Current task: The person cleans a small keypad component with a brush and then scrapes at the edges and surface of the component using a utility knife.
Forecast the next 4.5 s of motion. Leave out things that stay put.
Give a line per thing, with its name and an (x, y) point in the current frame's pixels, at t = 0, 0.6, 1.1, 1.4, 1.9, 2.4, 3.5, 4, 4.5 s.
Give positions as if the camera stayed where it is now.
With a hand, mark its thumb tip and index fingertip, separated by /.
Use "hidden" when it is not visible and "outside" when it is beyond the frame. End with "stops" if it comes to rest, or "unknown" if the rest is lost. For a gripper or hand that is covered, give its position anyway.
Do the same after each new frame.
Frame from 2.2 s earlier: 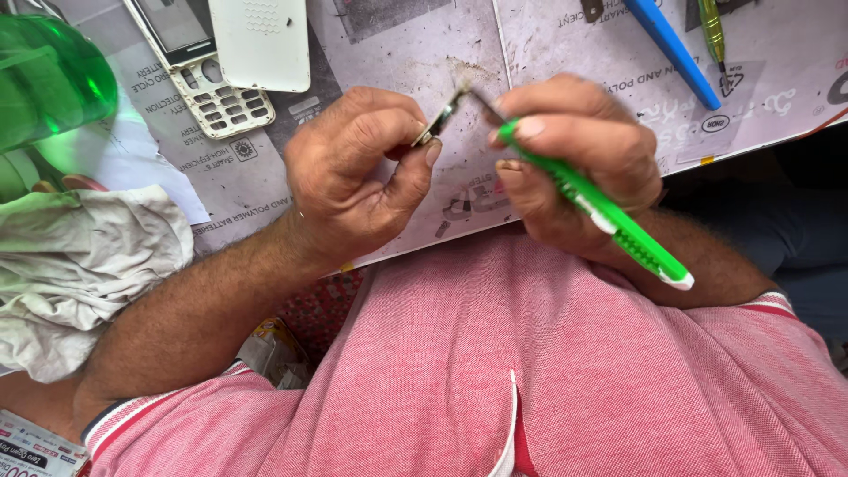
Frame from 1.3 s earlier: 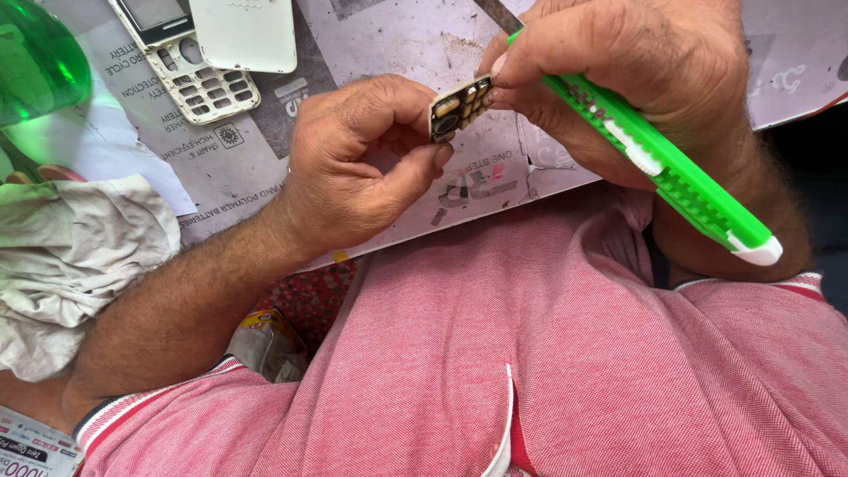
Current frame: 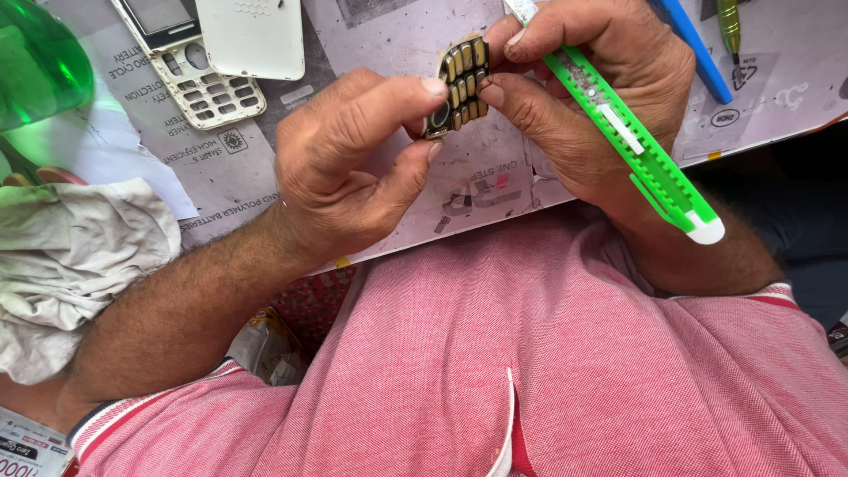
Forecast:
small black and gold phone keypad: (458, 86) (424, 72) (406, 65) stops
green utility knife: (612, 122) (608, 223) (561, 198) (528, 201) (531, 192) (534, 190) (546, 180) (553, 173) (552, 180)
left hand: (433, 140)/(431, 93) (428, 123)/(425, 94) (425, 110)/(412, 85) (419, 105)/(406, 79) (419, 104)/(406, 82) stops
right hand: (496, 88)/(533, 61) (559, 180)/(514, 119) (477, 158)/(461, 127) (464, 163)/(473, 138) (466, 149)/(471, 126) (465, 146)/(471, 130) (471, 141)/(478, 119) (477, 135)/(488, 111) (471, 138)/(479, 115)

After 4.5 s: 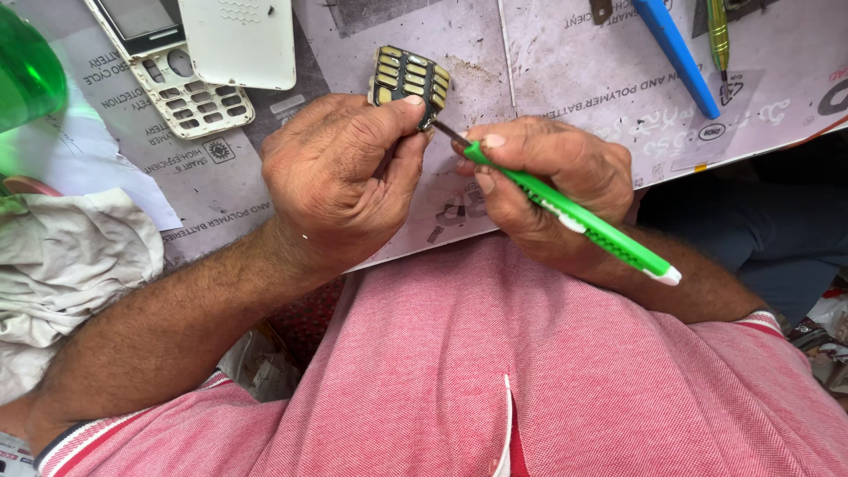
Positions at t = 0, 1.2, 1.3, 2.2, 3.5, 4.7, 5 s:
green utility knife: (563, 207) (570, 208) (564, 207) (559, 205) (574, 199) (581, 218) (542, 252)
left hand: (428, 125)/(418, 109) (427, 127)/(417, 116) (426, 128)/(415, 114) (427, 123)/(420, 108) (422, 128)/(418, 110) (400, 134)/(393, 95) (403, 129)/(385, 90)
right hand: (479, 159)/(489, 140) (490, 159)/(506, 141) (488, 159)/(500, 144) (480, 158)/(492, 145) (504, 188)/(516, 126) (500, 132)/(509, 107) (487, 204)/(495, 183)

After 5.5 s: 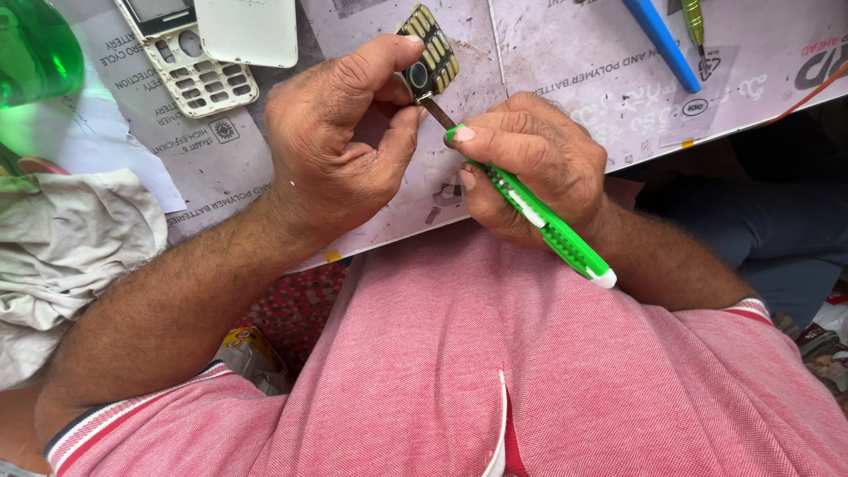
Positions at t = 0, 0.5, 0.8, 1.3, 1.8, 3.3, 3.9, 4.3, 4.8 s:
small black and gold phone keypad: (427, 54) (432, 56) (428, 57) (428, 61) (433, 55) (425, 49) (438, 51) (440, 74) (438, 76)
green utility knife: (522, 197) (540, 195) (528, 196) (550, 187) (537, 197) (576, 191) (611, 168) (552, 141) (553, 141)
left hand: (416, 99)/(407, 50) (421, 102)/(410, 58) (421, 100)/(409, 52) (421, 102)/(405, 51) (420, 103)/(403, 42) (415, 96)/(379, 31) (412, 91)/(401, 52) (392, 84)/(396, 56) (382, 78)/(398, 53)
right hand: (469, 156)/(467, 137) (482, 150)/(485, 131) (472, 154)/(474, 136) (487, 140)/(495, 117) (481, 154)/(484, 137) (507, 141)/(515, 115) (522, 164)/(568, 95) (453, 117)/(503, 110) (458, 107)/(506, 108)

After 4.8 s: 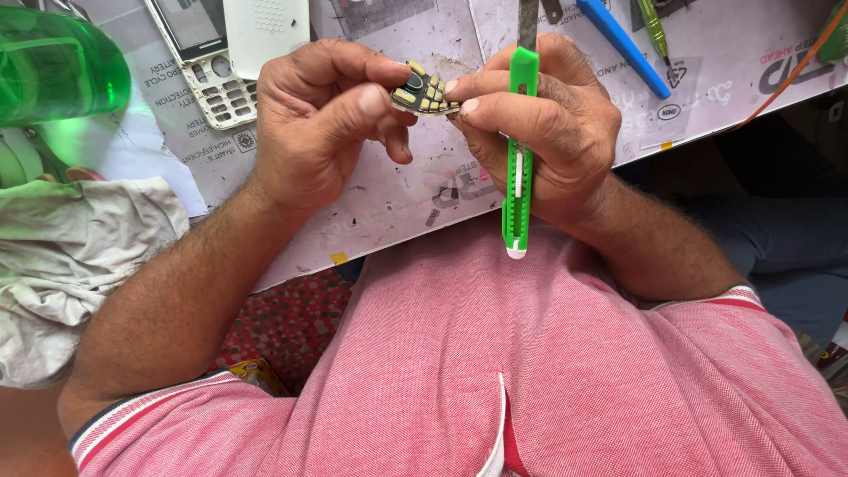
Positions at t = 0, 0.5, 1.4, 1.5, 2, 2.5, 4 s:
small black and gold phone keypad: (424, 91) (426, 98) (429, 105) (429, 118) (412, 95) (411, 89) (392, 96)
green utility knife: (521, 138) (526, 144) (537, 127) (532, 124) (588, 131) (525, 118) (532, 187)
left hand: (379, 97)/(392, 77) (387, 111)/(385, 76) (429, 141)/(401, 30) (433, 147)/(404, 39) (419, 111)/(416, 67) (415, 117)/(422, 112) (416, 107)/(406, 75)
right hand: (442, 116)/(477, 109) (443, 134)/(474, 123) (470, 123)/(492, 85) (465, 115)/(481, 86) (492, 86)/(500, 38) (456, 94)/(475, 72) (474, 159)/(476, 119)

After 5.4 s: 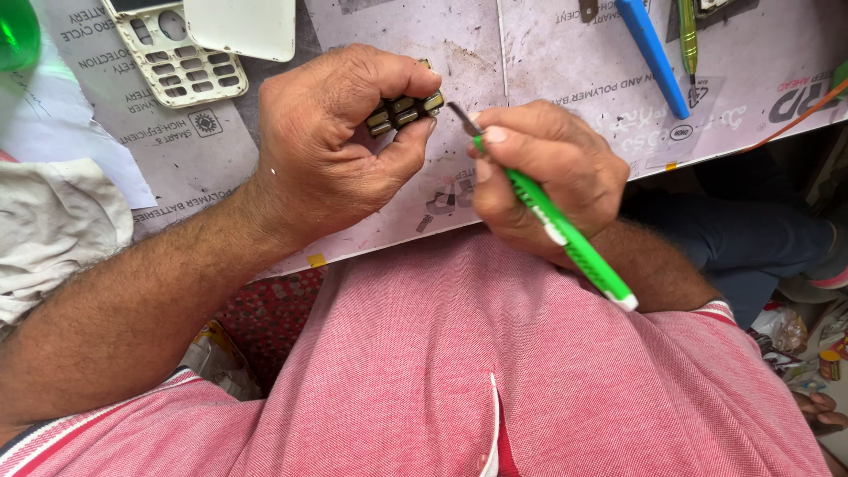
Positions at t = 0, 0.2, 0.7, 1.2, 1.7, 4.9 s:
small black and gold phone keypad: (405, 109) (407, 103) (419, 109) (430, 95) hidden hidden
green utility knife: (546, 215) (539, 218) (627, 176) (626, 119) (627, 128) (677, 46)
left hand: (427, 116)/(426, 84) (426, 113)/(424, 84) (431, 118)/(438, 83) (477, 136)/(462, 67) (452, 106)/(429, 109) unknown
right hand: (487, 139)/(505, 132) (473, 159)/(487, 147) (540, 126)/(567, 92) (582, 129)/(582, 113) (576, 146)/(587, 110) (401, 309)/(321, 193)

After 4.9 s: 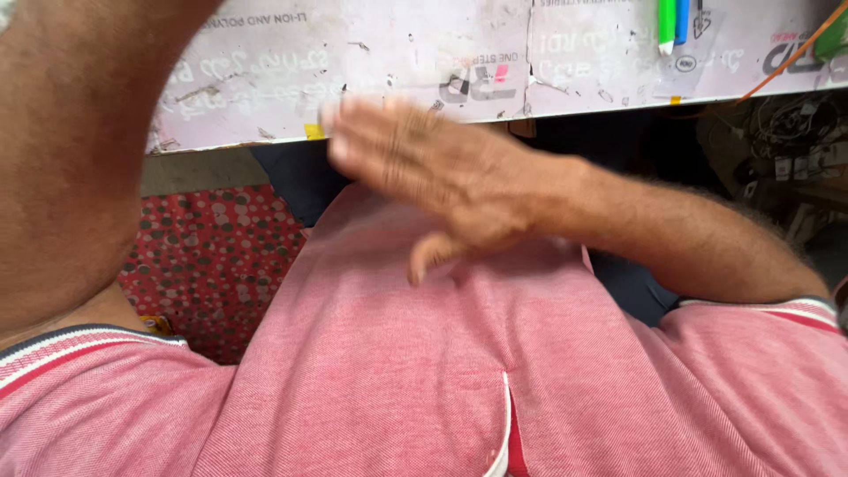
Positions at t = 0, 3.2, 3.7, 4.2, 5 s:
right hand: (402, 234)/(347, 80) (396, 225)/(356, 125) (384, 202)/(357, 64) (698, 4)/outside outside

